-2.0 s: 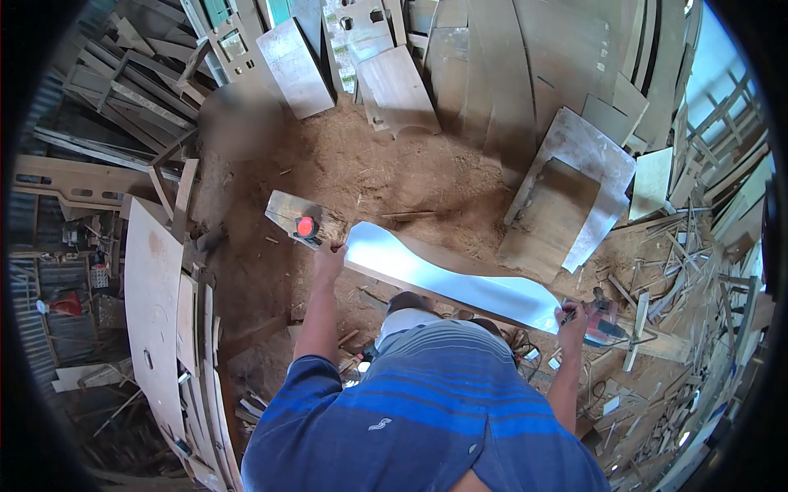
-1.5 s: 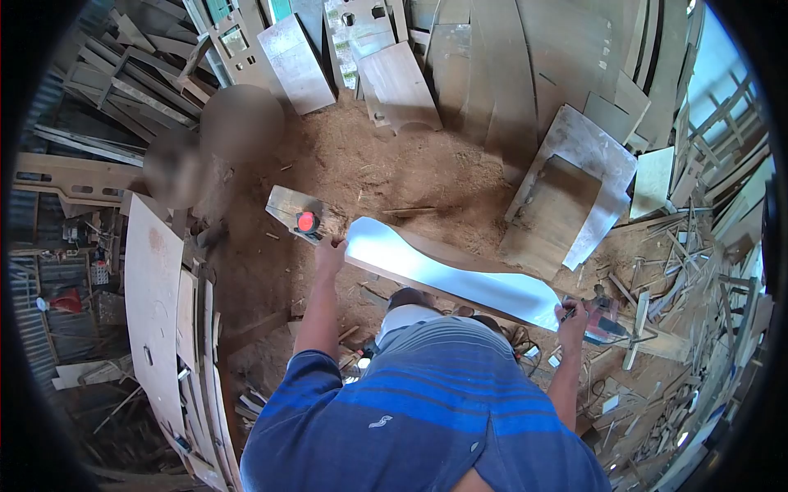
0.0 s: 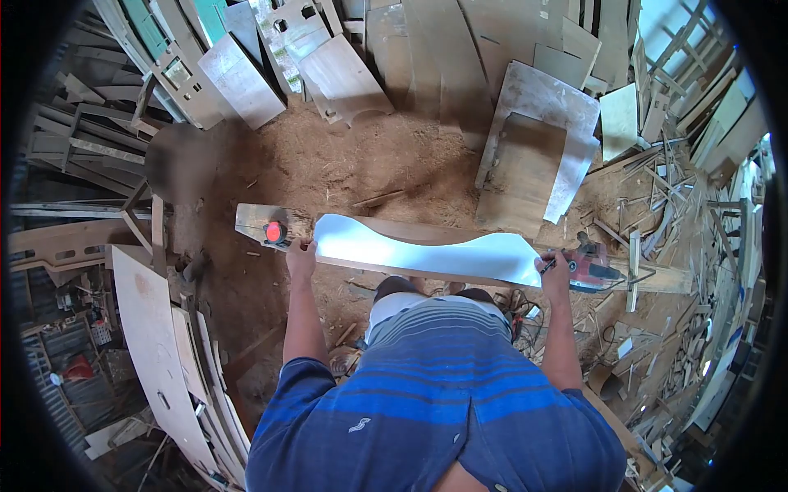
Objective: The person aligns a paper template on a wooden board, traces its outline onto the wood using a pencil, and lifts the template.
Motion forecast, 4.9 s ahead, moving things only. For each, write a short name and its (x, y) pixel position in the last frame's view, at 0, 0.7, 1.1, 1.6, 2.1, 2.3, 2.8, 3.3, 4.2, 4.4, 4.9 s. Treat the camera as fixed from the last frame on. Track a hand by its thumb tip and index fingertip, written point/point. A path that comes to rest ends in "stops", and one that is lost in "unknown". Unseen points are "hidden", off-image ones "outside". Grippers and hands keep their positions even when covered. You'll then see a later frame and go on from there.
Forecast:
left hand: (314, 242)/(310, 242) (315, 243)/(310, 244) (314, 243)/(309, 244) (314, 244)/(309, 245) (314, 245)/(309, 245) (314, 245)/(310, 245) (313, 245)/(309, 245) (314, 244)/(310, 245) (389, 278)/(372, 247) (405, 282)/(390, 250) (460, 292)/(460, 258)

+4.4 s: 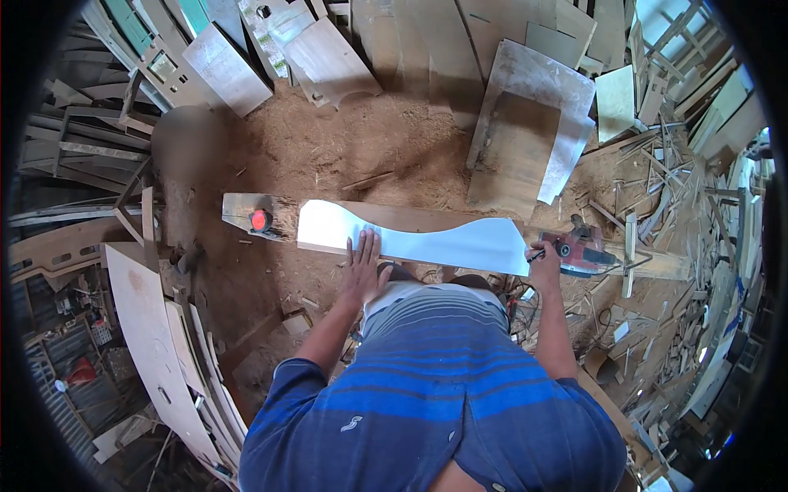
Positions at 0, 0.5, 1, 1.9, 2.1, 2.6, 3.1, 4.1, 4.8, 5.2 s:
white curved paper template: (414, 246) (417, 245) (433, 248) (425, 249) (430, 250) (395, 245) (372, 239) (365, 240) (366, 240) (374, 239)
dark pencil: (537, 256) (539, 256) (548, 259) (552, 245) (545, 233) (433, 207) (346, 201) (324, 203) (325, 200) (341, 191)
left hand: (391, 268)/(374, 235) (447, 277)/(447, 242) (502, 275)/(504, 239) (491, 248)/(471, 212) (427, 240)/(393, 218) (341, 233)/(310, 224) (296, 221)/(294, 222) (298, 215)/(297, 219) stops
right hand: (528, 253)/(534, 247) (530, 253)/(537, 247) (539, 256)/(544, 248) (542, 239)/(536, 238) (533, 223)/(521, 226) (417, 211)/(416, 207) (337, 208)/(336, 200) (315, 208)/(313, 200) (316, 204)/(315, 196) (328, 198)/(327, 193)

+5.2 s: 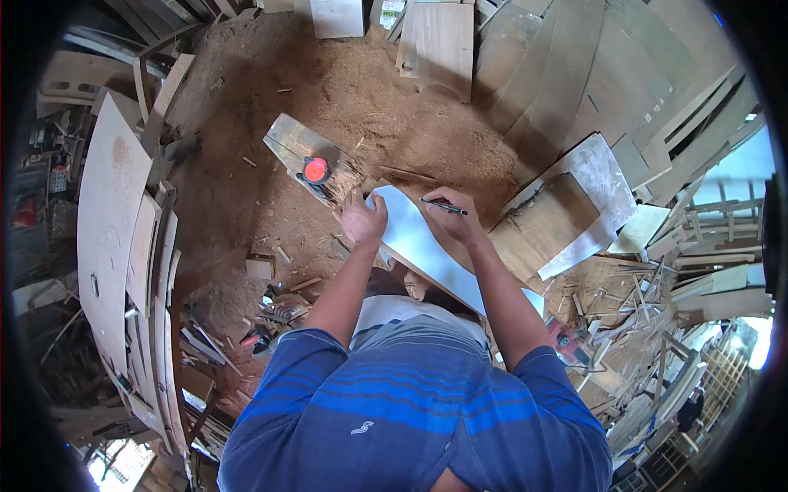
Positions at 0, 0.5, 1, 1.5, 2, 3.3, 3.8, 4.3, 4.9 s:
dark pencil: (446, 207) (446, 208) (443, 208) (442, 205) (438, 202) (431, 195) (433, 194) (436, 198) (443, 203)
right hand: (429, 205)/(428, 198) (430, 210)/(427, 204) (427, 211)/(423, 207) (425, 207)/(421, 200) (421, 204)/(416, 196) (414, 196)/(412, 192) (414, 197)/(412, 192) (420, 201)/(416, 197) (427, 207)/(424, 203)

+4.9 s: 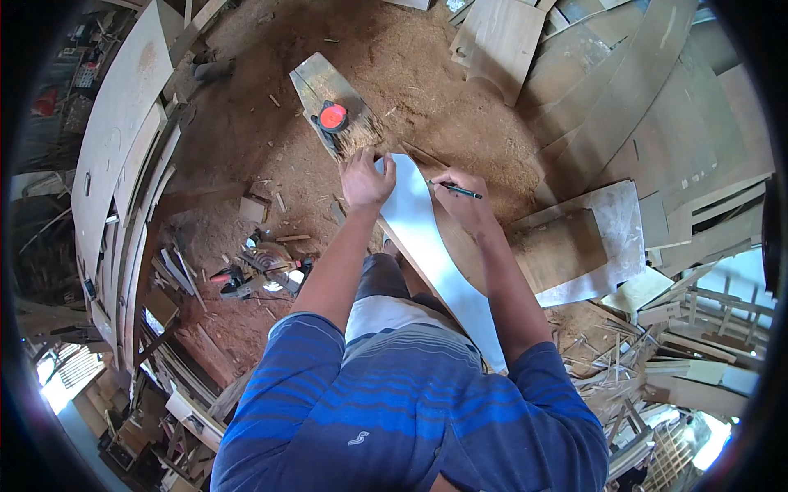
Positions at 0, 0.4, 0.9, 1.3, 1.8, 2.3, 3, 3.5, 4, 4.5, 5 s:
dark pencil: (458, 189) (459, 192) (462, 197) (464, 203) (471, 206) (466, 219) (462, 215) (460, 208) (450, 205) (429, 156) (465, 236)
right hand: (439, 188)/(437, 184) (438, 190)/(436, 183) (442, 195)/(440, 190) (445, 201)/(443, 197) (445, 202)/(444, 197) (442, 218)/(441, 215) (439, 215)/(437, 212) (438, 209)/(435, 205) (424, 206)/(442, 171) (402, 171)/(421, 128) (443, 257)/(458, 203)

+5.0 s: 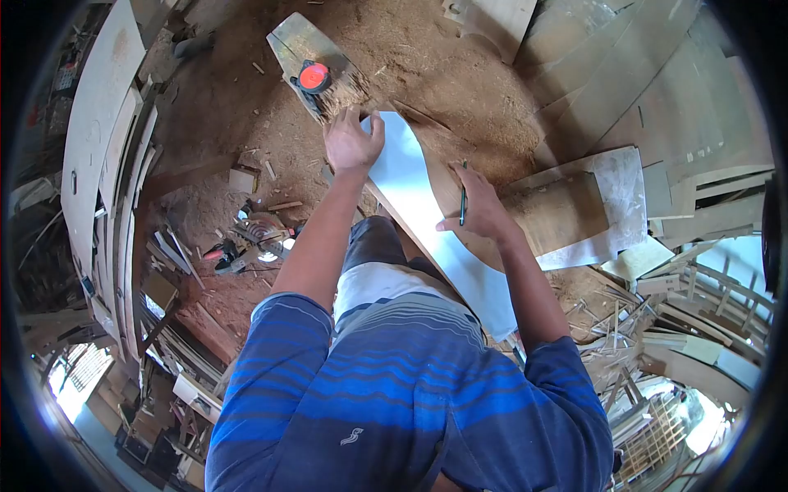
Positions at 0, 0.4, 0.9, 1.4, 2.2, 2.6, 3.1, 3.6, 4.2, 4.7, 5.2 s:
white curved paper template: (436, 240) (444, 237) (444, 241) (442, 244) (453, 257) (438, 236) stops
dark pencil: (463, 199) (395, 220) (427, 262) (455, 294) (505, 318) (481, 317) (493, 312) (496, 314) stops
right hand: (438, 222)/(454, 163) (383, 219)/(389, 181) (411, 263)/(430, 229) (442, 285)/(478, 269) (512, 305)/(533, 305) (484, 307)/(498, 301) (498, 310)/(498, 299) (500, 316)/(501, 305) (503, 318)/(504, 307) stops

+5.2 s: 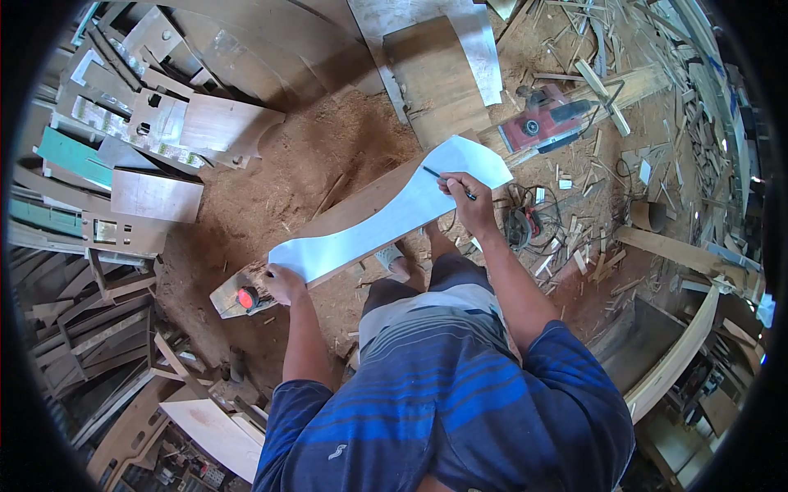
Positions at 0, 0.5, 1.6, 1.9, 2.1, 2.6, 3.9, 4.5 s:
dark pencil: (451, 183) (455, 176) (463, 169) (463, 168) (462, 169) (447, 187) (431, 206) (419, 219)
right hand: (451, 180)/(442, 175) (456, 175)/(449, 167) (465, 169)/(457, 161) (464, 169)/(458, 161) (463, 169)/(456, 162) (449, 185)/(441, 178) (433, 206)/(426, 200) (422, 219)/(416, 211)

